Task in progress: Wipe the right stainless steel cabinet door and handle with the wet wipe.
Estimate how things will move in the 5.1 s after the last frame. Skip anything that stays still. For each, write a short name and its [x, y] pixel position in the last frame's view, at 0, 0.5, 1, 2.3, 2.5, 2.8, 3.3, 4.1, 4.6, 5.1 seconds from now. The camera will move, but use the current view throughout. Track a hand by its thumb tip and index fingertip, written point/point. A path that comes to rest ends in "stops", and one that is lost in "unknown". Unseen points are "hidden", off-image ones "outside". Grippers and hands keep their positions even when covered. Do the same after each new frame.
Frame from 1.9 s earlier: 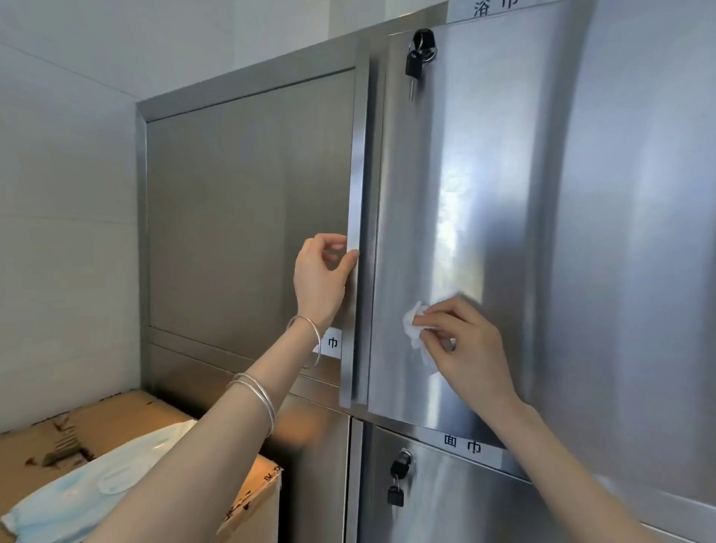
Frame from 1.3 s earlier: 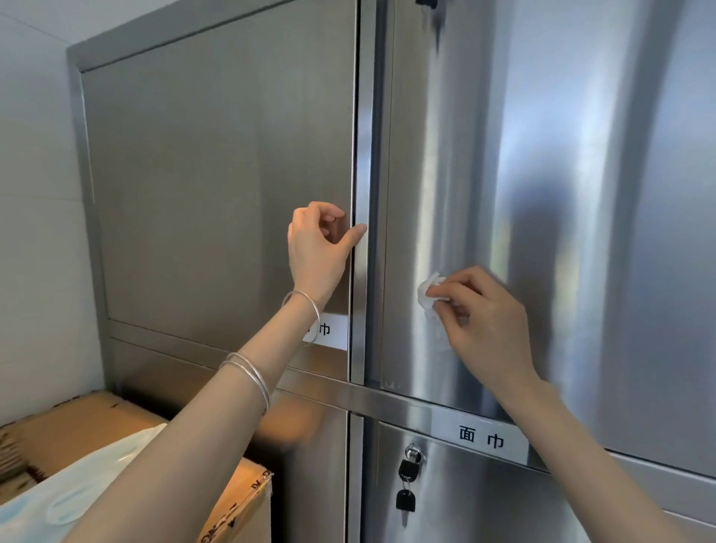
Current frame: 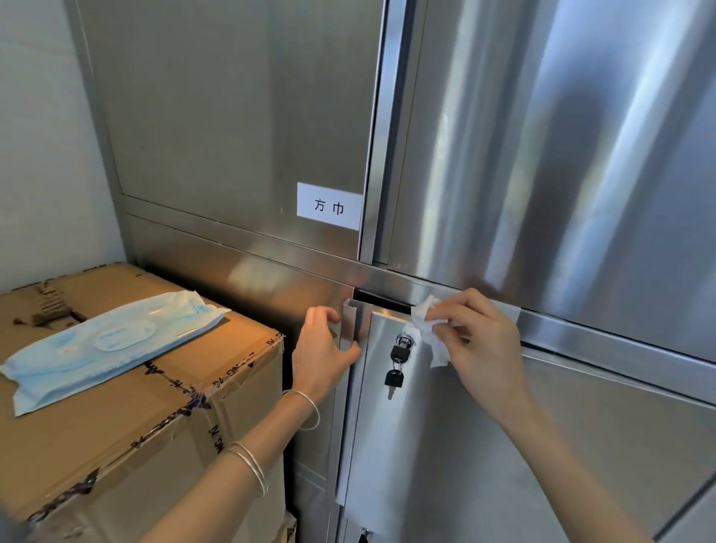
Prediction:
white wet wipe: [430, 327] [421, 491] outside outside outside outside outside outside outside outside
stainless steel cabinet door: [498, 453] outside outside outside outside outside outside outside outside outside
left hand: [360, 343]/[338, 322] [336, 455]/[307, 443] outside outside outside outside outside outside outside outside
right hand: [444, 326]/[426, 320] [443, 473]/[420, 481] outside outside outside outside outside outside outside outside

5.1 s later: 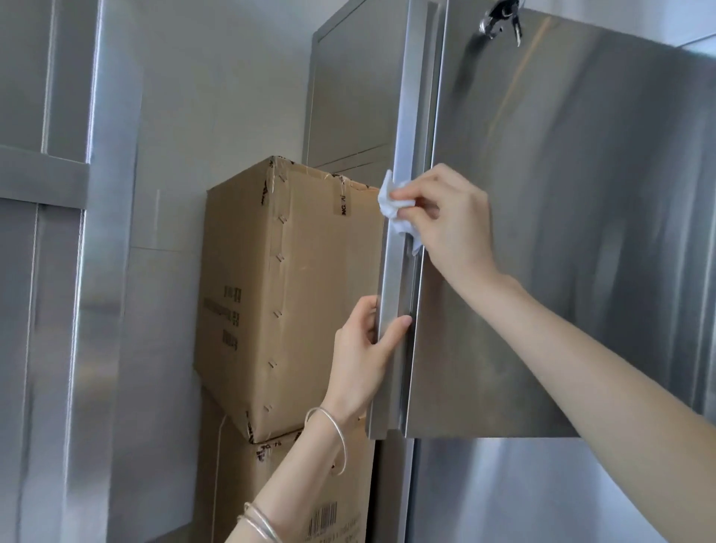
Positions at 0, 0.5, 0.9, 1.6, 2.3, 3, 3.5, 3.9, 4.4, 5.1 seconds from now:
white wet wipe: [396, 207] [406, 193] [396, 245] [382, 358] [370, 449] [482, 340] [487, 344] [493, 341] [469, 364] [455, 370]
stainless steel cabinet door: [565, 230] [572, 238] [567, 243] [562, 234] [556, 232] [548, 238] [562, 247] [566, 253] [523, 279] [523, 279]
stainless steel cabinet door: [526, 493] [526, 493] [526, 493] [526, 493] [526, 493] [526, 493] [526, 493] [526, 493] [495, 423] [495, 429]
left hand: [408, 318]/[401, 312] [395, 192]/[415, 205] [422, 134]/[398, 158] [415, 138]/[393, 160] [406, 178]/[398, 198] [413, 368]/[428, 337] [442, 361]/[444, 331] [447, 361]/[451, 336] [421, 410]/[407, 382] [423, 405]/[409, 390]
right hand: [413, 209]/[399, 202] [420, 193]/[407, 173] [419, 247]/[397, 238] [412, 357]/[387, 353] [390, 459]/[376, 456] [503, 342]/[483, 342] [501, 347]/[488, 344] [510, 346]/[496, 342] [485, 367]/[472, 363] [472, 369]/[457, 363]

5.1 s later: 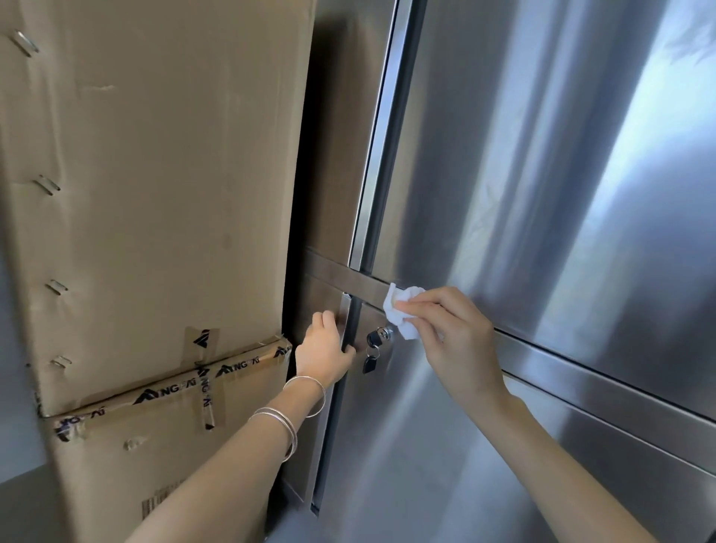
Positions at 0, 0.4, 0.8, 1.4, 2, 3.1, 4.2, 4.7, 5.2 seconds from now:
white wet wipe: [401, 309] [404, 313] [331, 387] [167, 494] [178, 507] [180, 462] outside outside outside
stainless steel cabinet door: [470, 459] [462, 448] outside outside outside outside outside outside outside
left hand: [350, 345]/[334, 324] [331, 346]/[326, 332] [258, 431]/[254, 396] outside outside outside outside [152, 529]/[197, 477] [212, 531]/[221, 508]
right hand: [427, 309]/[405, 299] [426, 318]/[405, 308] [368, 386]/[337, 372] [203, 511]/[181, 497] [213, 511]/[191, 500] [229, 478]/[195, 475] outside outside outside

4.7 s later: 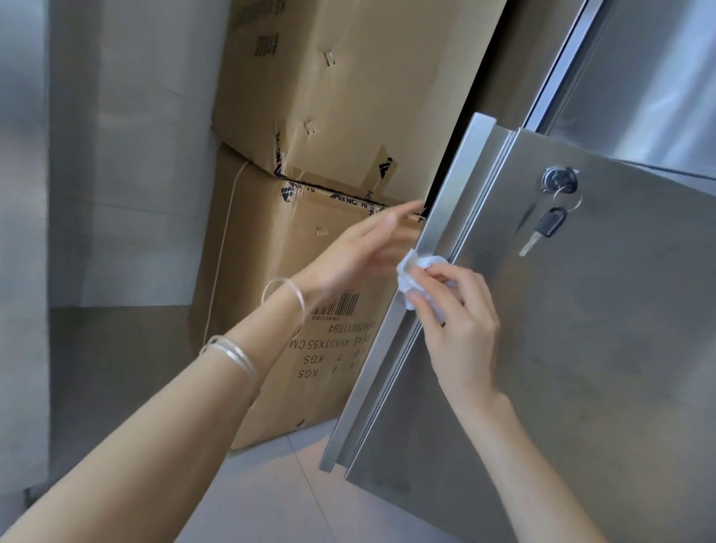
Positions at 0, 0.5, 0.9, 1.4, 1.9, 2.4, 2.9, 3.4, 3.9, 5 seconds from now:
white wet wipe: [415, 278] [397, 305] [394, 306] [380, 350] [355, 399] [351, 403] [352, 396] [329, 444] [351, 414] [319, 479]
stainless steel cabinet door: [554, 358] [548, 358] [547, 357] [542, 354] [545, 345] [540, 347] [538, 350] [535, 346] [538, 349] [516, 355]
left hand: [401, 216]/[423, 207] [434, 244]/[433, 241] [435, 246]/[422, 242] [441, 243]/[423, 244] [445, 226]/[436, 187] [442, 232]/[433, 186] [444, 233]/[441, 188] [414, 274]/[411, 265] [396, 304]/[387, 316] [390, 321]/[379, 336]
right hand: [426, 284]/[419, 269] [417, 313]/[403, 305] [414, 313]/[401, 305] [398, 356]/[384, 348] [373, 395]/[359, 393] [368, 399]/[355, 397] [371, 393]/[356, 392] [343, 437]/[331, 439] [361, 412]/[352, 413] [332, 482]/[319, 487]

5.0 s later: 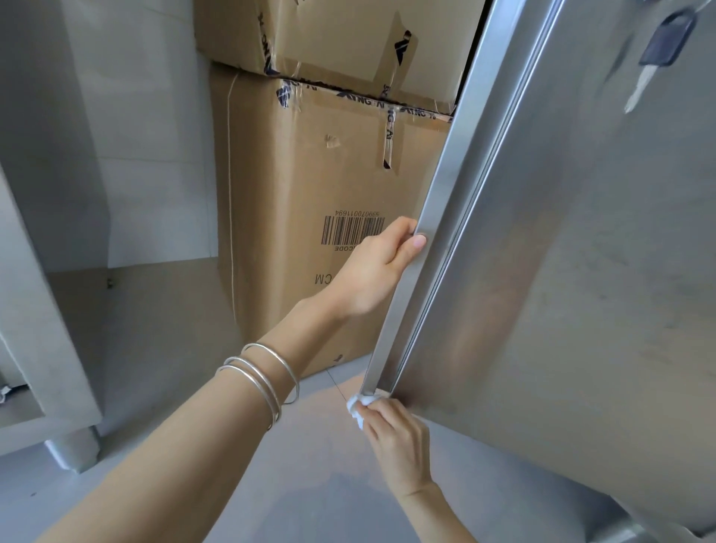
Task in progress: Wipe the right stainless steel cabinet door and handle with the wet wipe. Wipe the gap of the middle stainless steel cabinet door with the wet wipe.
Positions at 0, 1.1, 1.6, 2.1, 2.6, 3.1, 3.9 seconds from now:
white wet wipe: [360, 408] [644, 371] [634, 372] [634, 354] outside hidden hidden
stainless steel cabinet door: [587, 257] [674, 229] [690, 245] [699, 242] outside stops
left hand: [423, 235]/[412, 253] [546, 323]/[577, 275] [530, 309]/[579, 272] [529, 298]/[569, 270] [660, 68]/[711, 26] unknown
right hand: [374, 410]/[361, 415] [656, 373]/[642, 358] [640, 376]/[637, 360] [644, 357]/[636, 341] outside unknown

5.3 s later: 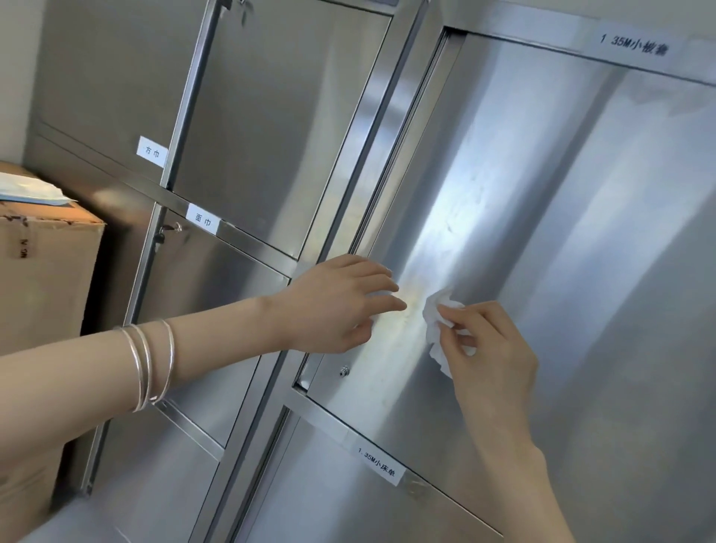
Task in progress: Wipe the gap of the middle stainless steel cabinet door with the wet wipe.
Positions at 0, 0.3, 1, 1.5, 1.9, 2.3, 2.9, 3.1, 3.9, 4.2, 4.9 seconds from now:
white wet wipe: [440, 328] [462, 303] [399, 215] [403, 192] [402, 153] [410, 132] [412, 124] [436, 78] [448, 55] [448, 51] [372, 222]
left hand: [364, 316]/[396, 302] [389, 321]/[419, 307] [354, 214]/[377, 208] [368, 196]/[383, 179] [376, 194]/[385, 158] [379, 181]/[384, 143] [379, 182]/[384, 142] [379, 181]/[383, 142] [378, 182]/[383, 143] [378, 183]/[383, 144] [353, 241]/[356, 204]
right hand: [450, 327]/[439, 314] [472, 303]/[462, 293] [408, 216]/[403, 212] [409, 195]/[405, 191] [408, 155]/[409, 152] [415, 133]/[413, 130] [418, 126]/[411, 129] [441, 67]/[436, 65] [454, 47]/[450, 40] [454, 45]/[450, 38] [378, 226]/[371, 221]

